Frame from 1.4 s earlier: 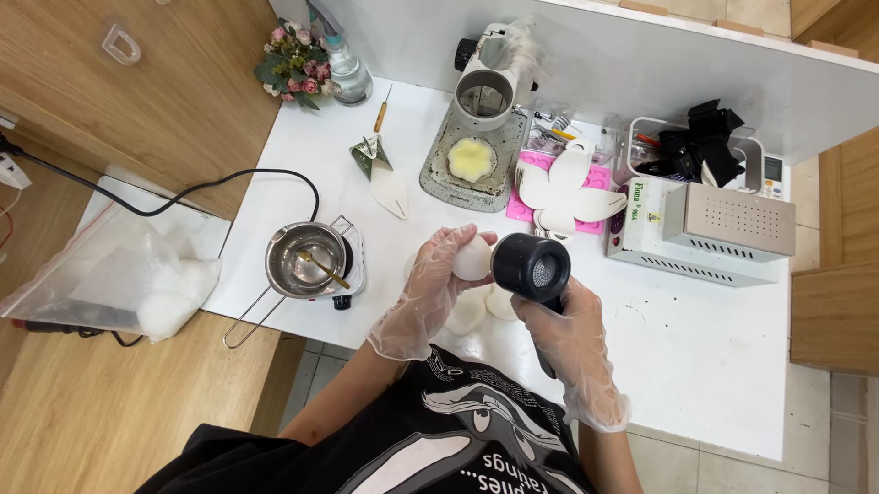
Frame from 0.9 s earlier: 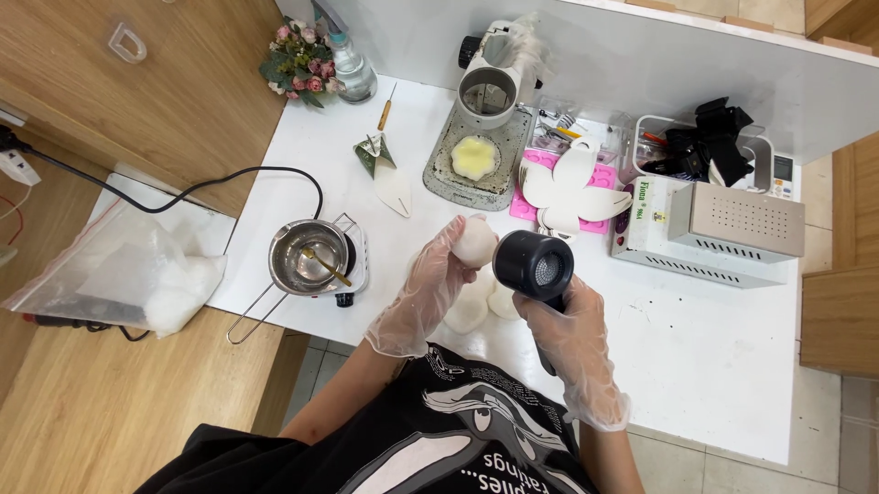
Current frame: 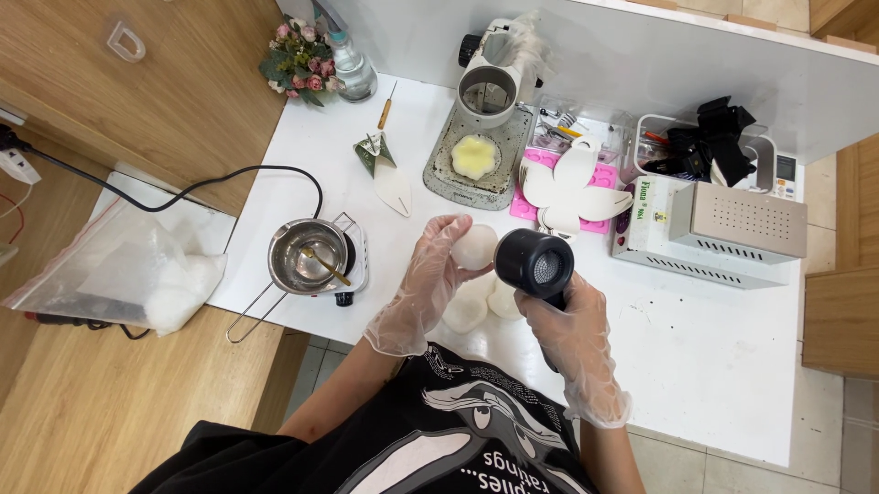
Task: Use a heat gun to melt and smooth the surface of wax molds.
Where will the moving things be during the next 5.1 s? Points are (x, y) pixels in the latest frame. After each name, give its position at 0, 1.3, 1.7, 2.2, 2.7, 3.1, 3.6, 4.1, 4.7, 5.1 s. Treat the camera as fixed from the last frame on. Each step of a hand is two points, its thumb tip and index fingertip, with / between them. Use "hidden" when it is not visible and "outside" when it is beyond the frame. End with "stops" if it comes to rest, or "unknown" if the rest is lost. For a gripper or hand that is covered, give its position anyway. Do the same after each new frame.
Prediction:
left hand: (461, 215)/(464, 219) (470, 225)/(484, 227) (453, 213)/(473, 222) (463, 223)/(480, 227) (454, 215)/(476, 222) (468, 225)/(478, 220) (458, 218)/(471, 220) (456, 217)/(472, 221) stops

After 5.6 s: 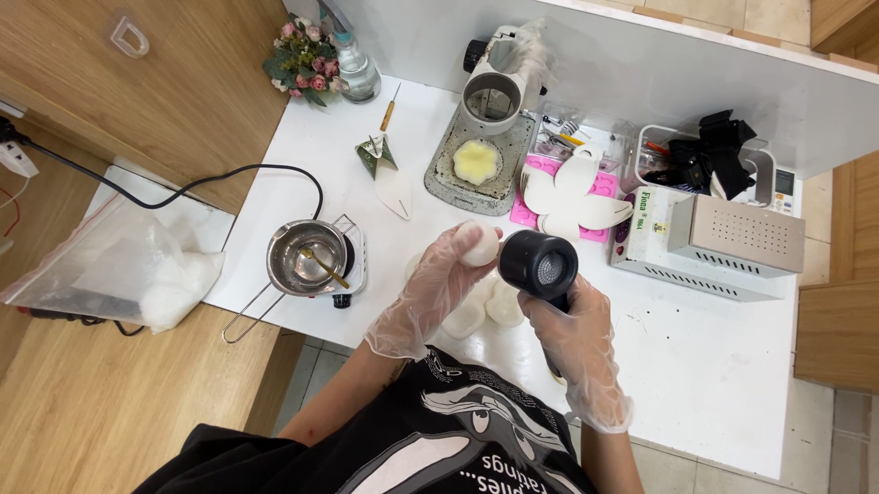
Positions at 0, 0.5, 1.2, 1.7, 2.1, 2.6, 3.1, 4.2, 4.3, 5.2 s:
black handheld heat gun: (540, 266) (534, 273) (534, 269) (536, 271) (533, 272) (529, 276) (534, 271) (673, 329) (688, 336) (660, 382)
white egg-shaped wax piece: (478, 244) (483, 244) (472, 259) (474, 257) (473, 255) (466, 251) (474, 257) (470, 260) stops
left hand: (469, 224)/(489, 227) (462, 224)/(485, 215) (472, 237)/(482, 232) (473, 232)/(480, 230) (469, 232)/(478, 235) (458, 221)/(459, 229) (471, 231)/(475, 234) (464, 228)/(472, 235) stops
right hand: (525, 295)/(533, 288) (520, 302)/(525, 293) (522, 297)/(526, 286) (521, 300)/(523, 290) (519, 301)/(520, 289) (521, 307)/(524, 293) (524, 301)/(525, 287) (695, 370)/(647, 370) (710, 390)/(663, 382) (667, 381)/(621, 412)

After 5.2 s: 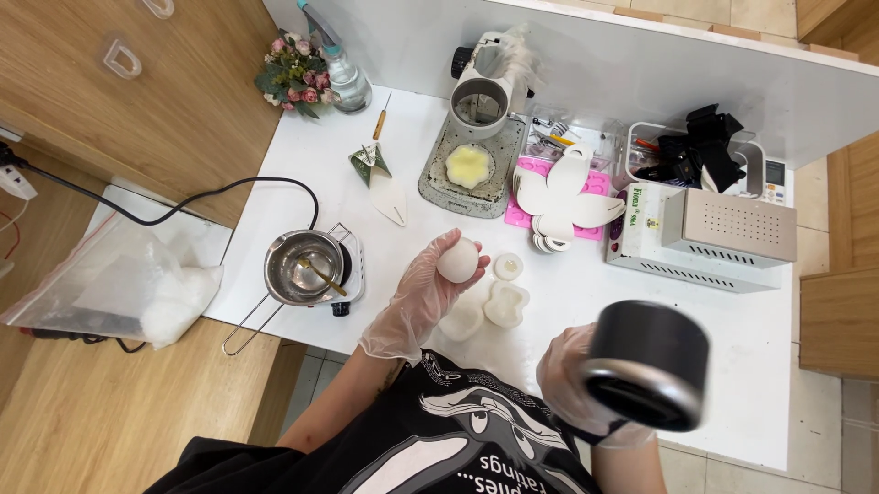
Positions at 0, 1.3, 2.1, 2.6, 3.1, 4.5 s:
black handheld heat gun: (641, 369) (734, 342) (529, 269) (523, 266) (514, 276) (522, 264)
right hand: (647, 367)/(606, 401) (730, 385)/(671, 380) (517, 303)/(520, 296) (516, 297)/(520, 290) (512, 304)/(514, 292) (515, 299)/(520, 285)

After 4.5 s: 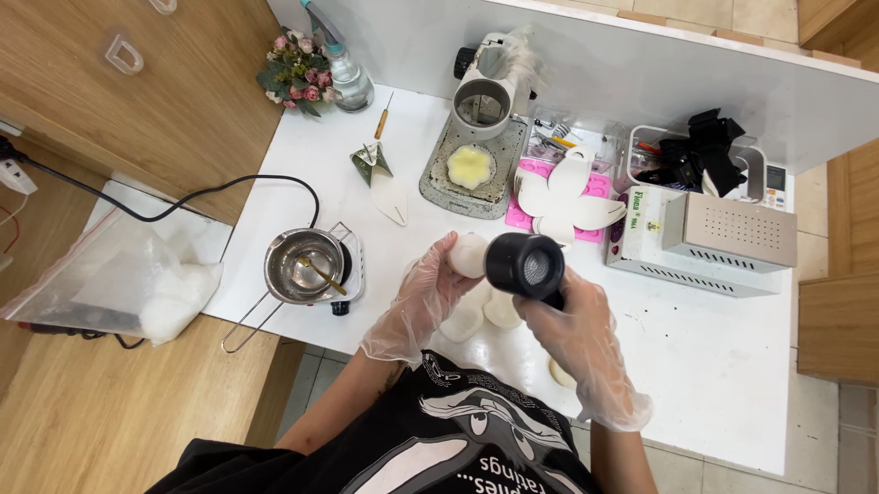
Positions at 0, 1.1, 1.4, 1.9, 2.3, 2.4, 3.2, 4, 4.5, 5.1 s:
black handheld heat gun: (526, 269) (506, 268) (507, 273) (531, 267) (544, 272) (547, 270) (555, 262) (533, 265) (517, 273) (521, 274)
white egg-shaped wax piece: (470, 255) (467, 251) (470, 249) (481, 253) (492, 257) (491, 258) (480, 255) (477, 254) (464, 260) (469, 258)
left hand: (449, 233)/(466, 240) (455, 232)/(471, 240) (459, 232)/(479, 239) (489, 235)/(515, 241) (475, 234)/(496, 240) (472, 234)/(494, 240) (457, 233)/(469, 239) stops
right hand: (518, 304)/(523, 289) (505, 305)/(508, 276) (514, 306)/(517, 280) (525, 299)/(532, 278) (543, 301)/(548, 290) (539, 305)/(543, 289) (540, 298)/(541, 288) (522, 299)/(527, 289) (511, 303)/(516, 291) (513, 303)/(520, 288)

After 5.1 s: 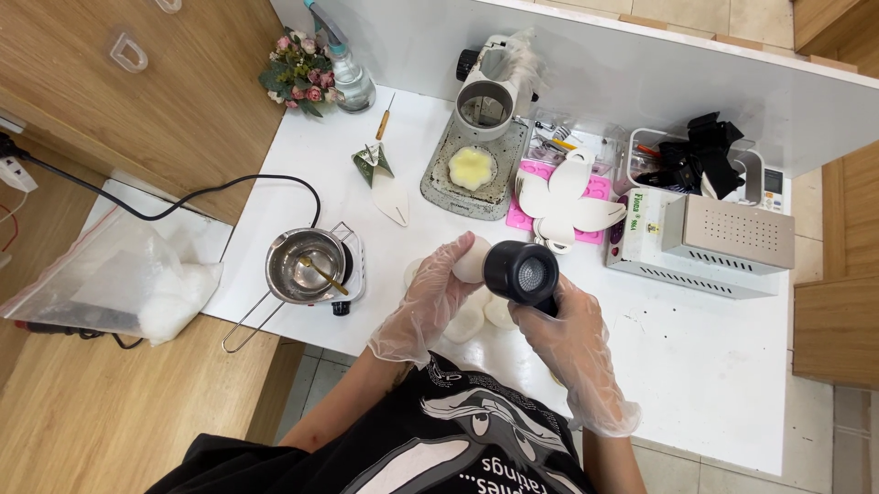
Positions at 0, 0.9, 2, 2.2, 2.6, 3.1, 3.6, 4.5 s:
left hand: (462, 235)/(473, 243) (448, 228)/(460, 236) (458, 242)/(475, 220) (457, 240)/(475, 220) (459, 241)/(478, 222) (462, 238)/(474, 220) stops

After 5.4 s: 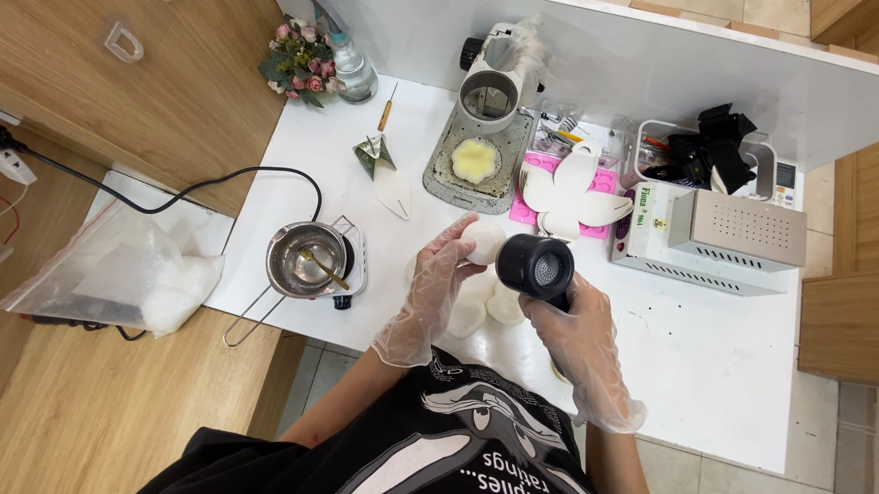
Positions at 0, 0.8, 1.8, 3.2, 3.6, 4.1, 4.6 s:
black handheld heat gun: (537, 269) (532, 270) (526, 271) (517, 275) stops
left hand: (467, 241)/(477, 218) (481, 243)/(473, 220) (463, 229)/(480, 231) (455, 228)/(469, 230) (462, 230)/(474, 232) (456, 228)/(456, 235) (466, 233)/(476, 228)
right hand: (524, 300)/(531, 292) (521, 302)/(526, 290) (516, 300)/(522, 287) (511, 303)/(518, 288) stops

